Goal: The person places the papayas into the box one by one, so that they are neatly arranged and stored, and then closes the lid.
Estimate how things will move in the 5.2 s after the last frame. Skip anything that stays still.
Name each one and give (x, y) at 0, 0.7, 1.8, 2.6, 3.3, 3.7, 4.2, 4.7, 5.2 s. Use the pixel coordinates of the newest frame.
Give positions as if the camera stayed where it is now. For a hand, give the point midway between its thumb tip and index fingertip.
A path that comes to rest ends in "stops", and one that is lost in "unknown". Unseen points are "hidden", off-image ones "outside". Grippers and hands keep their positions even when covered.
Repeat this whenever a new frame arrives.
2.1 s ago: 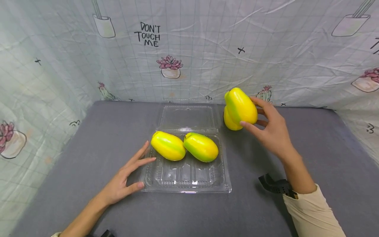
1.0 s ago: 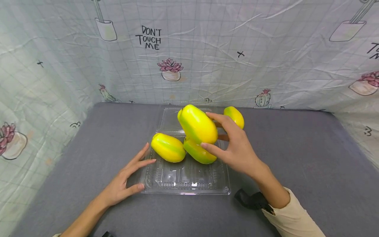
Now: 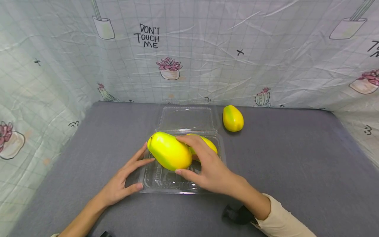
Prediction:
yellow-green papaya: (170, 151) (162, 165) (160, 173) stops
right hand: (175, 156) (167, 169) (164, 176) (165, 174) (165, 173) (163, 175) (162, 176) (162, 176) (165, 174)

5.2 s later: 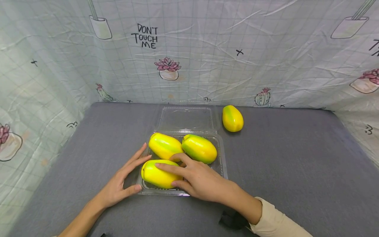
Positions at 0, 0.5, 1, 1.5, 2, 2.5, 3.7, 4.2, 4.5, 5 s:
right hand: (163, 177) (164, 177) (171, 164) (185, 144) (206, 125) (225, 113) (234, 114) stops

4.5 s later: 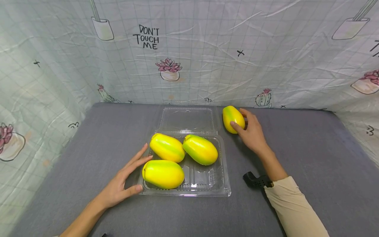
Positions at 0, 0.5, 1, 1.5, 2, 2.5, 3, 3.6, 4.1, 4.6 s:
yellow-green papaya: (234, 120) (233, 120) (233, 120) (234, 120) (234, 119) (233, 117) (232, 114) (227, 111) (221, 118) (211, 138)
right hand: (236, 116) (236, 117) (236, 118) (236, 119) (236, 119) (235, 116) (234, 113) (231, 112) (223, 120) (217, 141)

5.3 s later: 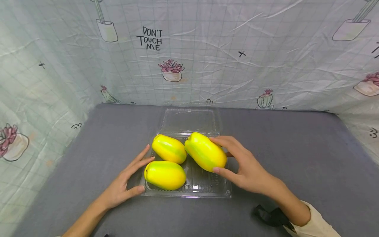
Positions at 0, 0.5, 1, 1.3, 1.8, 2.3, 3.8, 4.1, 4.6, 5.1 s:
yellow-green papaya: (207, 152) (199, 165) (199, 170) (200, 172) (200, 173) (200, 174) stops
left hand: (148, 173) (148, 173) (148, 173) (148, 172) (148, 173) (148, 173) (136, 138) (137, 120) (135, 111) (144, 117)
right hand: (211, 156) (204, 167) (203, 172) (203, 173) (202, 174) (203, 175) (214, 142) (220, 124) (225, 114) (223, 118)

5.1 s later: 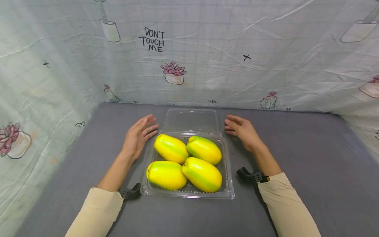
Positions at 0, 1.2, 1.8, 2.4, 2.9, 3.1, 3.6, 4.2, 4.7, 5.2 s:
clear plastic box with hinged lid: (189, 155) (190, 155) (190, 155) (190, 155) (190, 154) (190, 153) (191, 149) (190, 145) stops

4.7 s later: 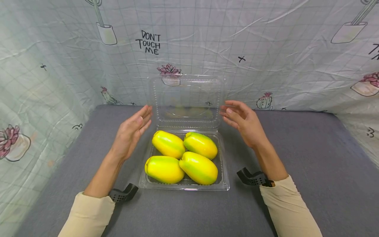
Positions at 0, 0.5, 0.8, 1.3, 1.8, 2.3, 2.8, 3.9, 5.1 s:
clear plastic box with hinged lid: (186, 144) (186, 144) (185, 146) (185, 148) (184, 152) (185, 155) stops
left hand: (143, 112) (143, 112) (144, 113) (142, 121) (140, 132) (138, 141) (138, 146) (134, 151) (141, 160)
right hand: (225, 107) (225, 109) (226, 114) (225, 123) (227, 132) (229, 142) (229, 147) (228, 156) (220, 168)

